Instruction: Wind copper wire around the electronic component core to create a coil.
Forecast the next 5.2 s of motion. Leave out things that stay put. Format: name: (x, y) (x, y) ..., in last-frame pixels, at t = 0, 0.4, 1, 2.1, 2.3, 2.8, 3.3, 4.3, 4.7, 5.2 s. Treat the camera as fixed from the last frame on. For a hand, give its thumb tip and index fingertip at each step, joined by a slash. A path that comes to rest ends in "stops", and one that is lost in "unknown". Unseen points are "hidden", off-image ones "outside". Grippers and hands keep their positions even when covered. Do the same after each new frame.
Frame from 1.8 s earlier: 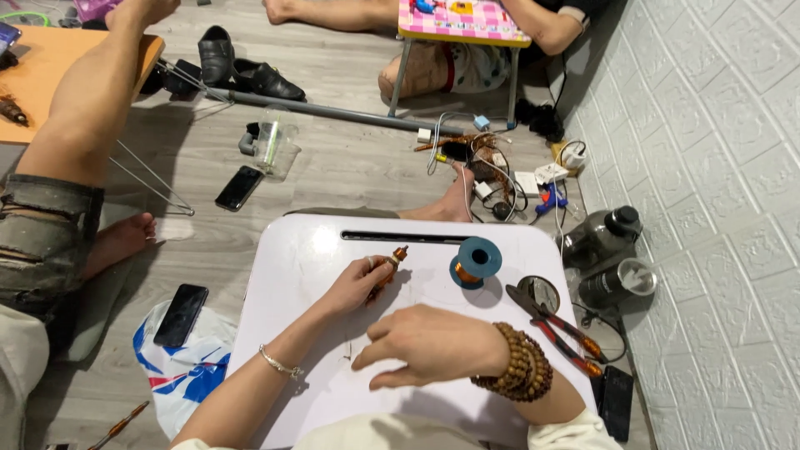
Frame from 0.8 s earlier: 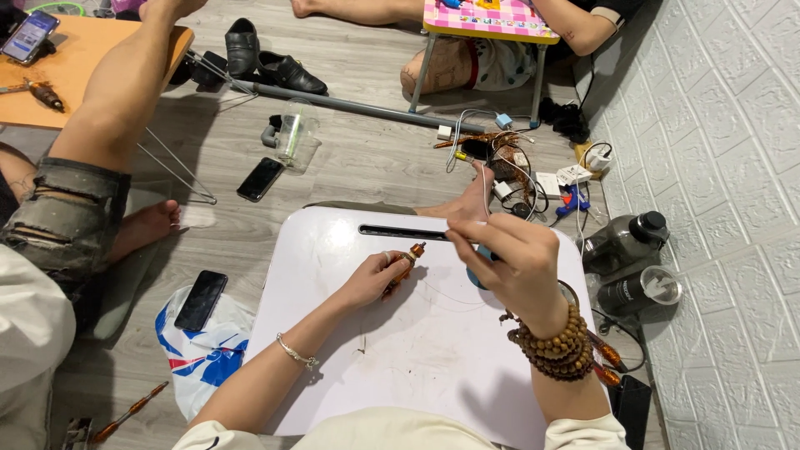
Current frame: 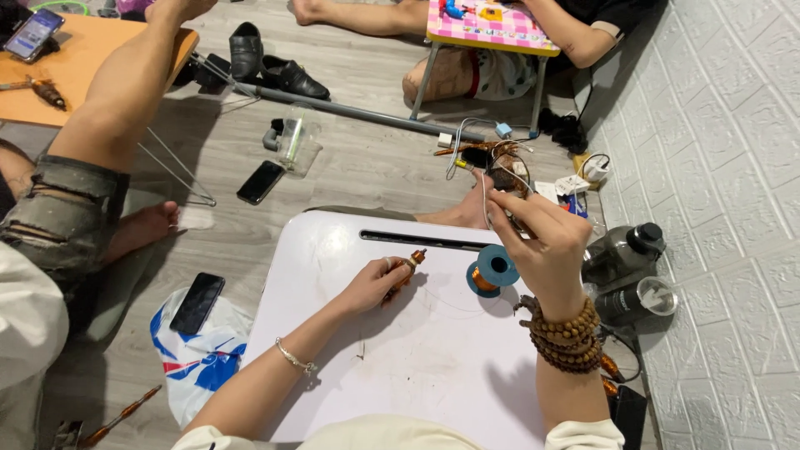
right hand: (487, 199)/(488, 201) (474, 225)/(474, 211) (672, 141)/(611, 85) (578, 169)/(525, 136) (570, 170)/(522, 140) (564, 168)/(531, 138) (635, 205)/(554, 119) (579, 198)/(503, 113) (409, 244)/(411, 187) (419, 215)/(435, 154)

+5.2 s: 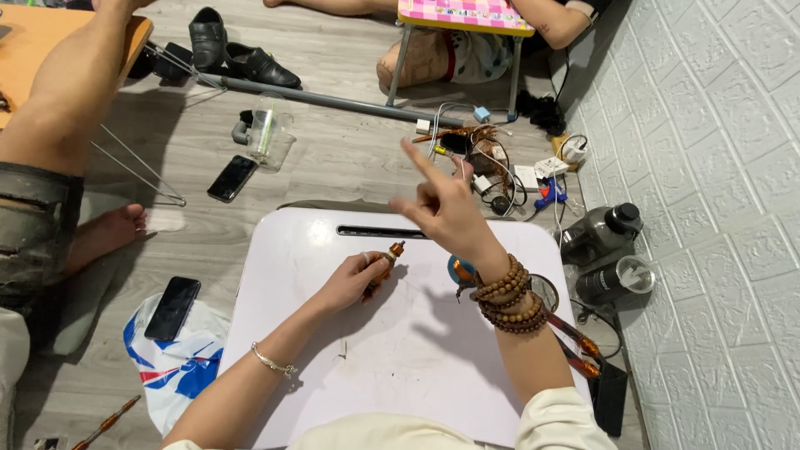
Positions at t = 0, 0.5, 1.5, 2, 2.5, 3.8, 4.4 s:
right hand: (390, 207)/(403, 143) (400, 201)/(398, 168) (441, 179)/(441, 154) (454, 198)/(476, 165) (400, 248)/(414, 239) (405, 283)/(398, 291) (408, 281)/(400, 291)

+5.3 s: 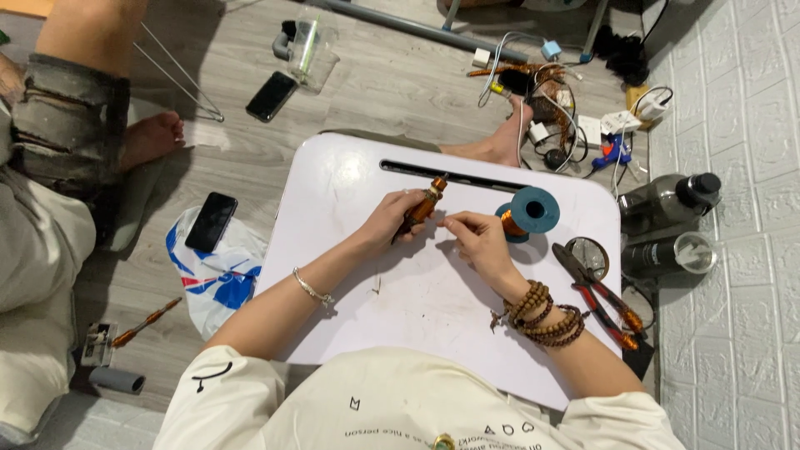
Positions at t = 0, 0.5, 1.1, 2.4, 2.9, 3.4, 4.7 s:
left hand: (422, 195)/(433, 207) (429, 189)/(442, 204) (430, 200)/(442, 203) (430, 212)/(447, 217) (428, 210)/(445, 207) (432, 206)/(445, 211) (427, 222)/(442, 219)

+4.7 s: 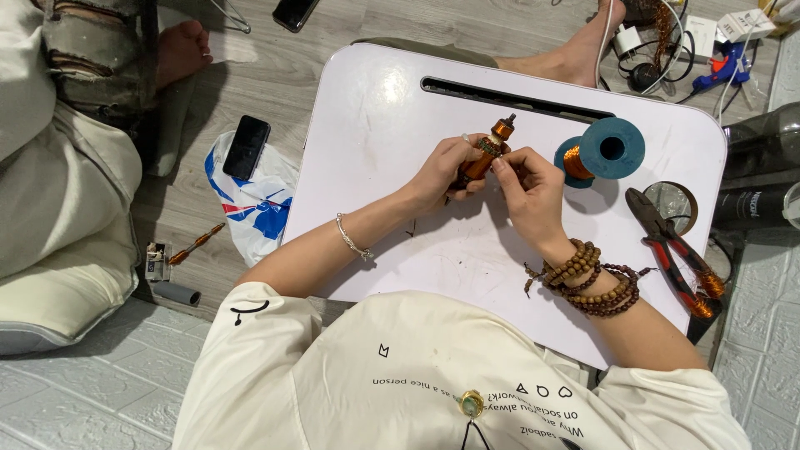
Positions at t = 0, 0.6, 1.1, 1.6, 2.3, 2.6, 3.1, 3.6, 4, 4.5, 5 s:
left hand: (480, 156)/(498, 153) (492, 147)/(508, 136) (489, 138)/(512, 135) (489, 142)/(513, 137) (490, 144)/(503, 138) (487, 145)/(501, 135) (487, 144)/(503, 136) (481, 144)/(500, 132) (486, 149)/(500, 129) (497, 156)/(502, 120) (488, 149)/(498, 123)
right hand: (498, 158)/(495, 171) (509, 152)/(507, 162) (508, 156)/(506, 167) (508, 158)/(508, 171) (511, 154)/(509, 161) (509, 155)/(505, 166) (511, 155)/(506, 167) (510, 160)/(505, 173) (509, 163)/(507, 174) (507, 173)/(501, 172) (520, 156)/(510, 159)

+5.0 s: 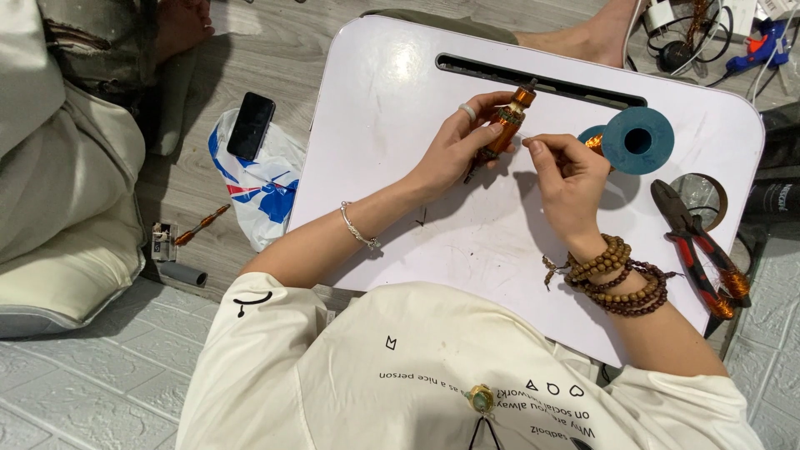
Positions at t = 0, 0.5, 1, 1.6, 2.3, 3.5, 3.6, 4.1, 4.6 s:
left hand: (500, 126)/(512, 98) (495, 128)/(515, 111) (491, 123)/(513, 113) (494, 124)/(515, 113) (504, 123)/(519, 110) (508, 125)/(521, 136) (509, 119)/(522, 132) (505, 122)/(518, 134) (508, 131)/(521, 124)
right hand: (534, 135)/(524, 137) (526, 137)/(518, 140) (513, 132)/(507, 136) (522, 135)/(519, 139) (515, 133)/(507, 144) (517, 137)/(516, 146) (520, 133)/(519, 140) (517, 136)/(511, 146) (519, 138)/(517, 146)

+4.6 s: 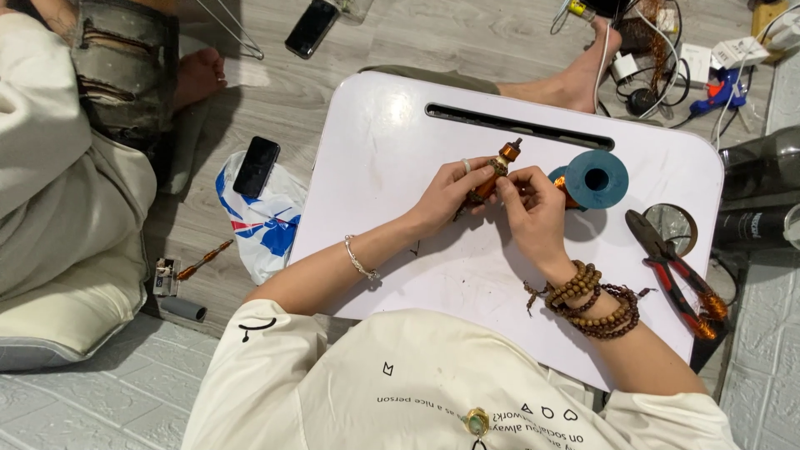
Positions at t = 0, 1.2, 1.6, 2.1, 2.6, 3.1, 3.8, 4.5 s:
copper-wound component core: (490, 179) (486, 177) (487, 177) (492, 175) (485, 177) (489, 177) (487, 177) (479, 161)
teal spool of copper wire: (590, 181) (590, 181) (590, 181) (590, 181) (590, 181) (590, 181) (590, 181) (570, 189)
left hand: (492, 170)/(504, 164) (482, 165)/(501, 160) (483, 164)/(503, 168) (492, 157)/(506, 160) (477, 154)/(497, 154) (497, 171)/(506, 162) (495, 177)/(500, 163) (479, 164)/(490, 149)
right hand: (502, 176)/(500, 183) (504, 177)/(502, 185) (503, 177)/(501, 186) (509, 174)/(506, 182) (504, 175)/(503, 182) (505, 180)/(501, 185) (504, 181)/(500, 188) (577, 180)/(576, 180)

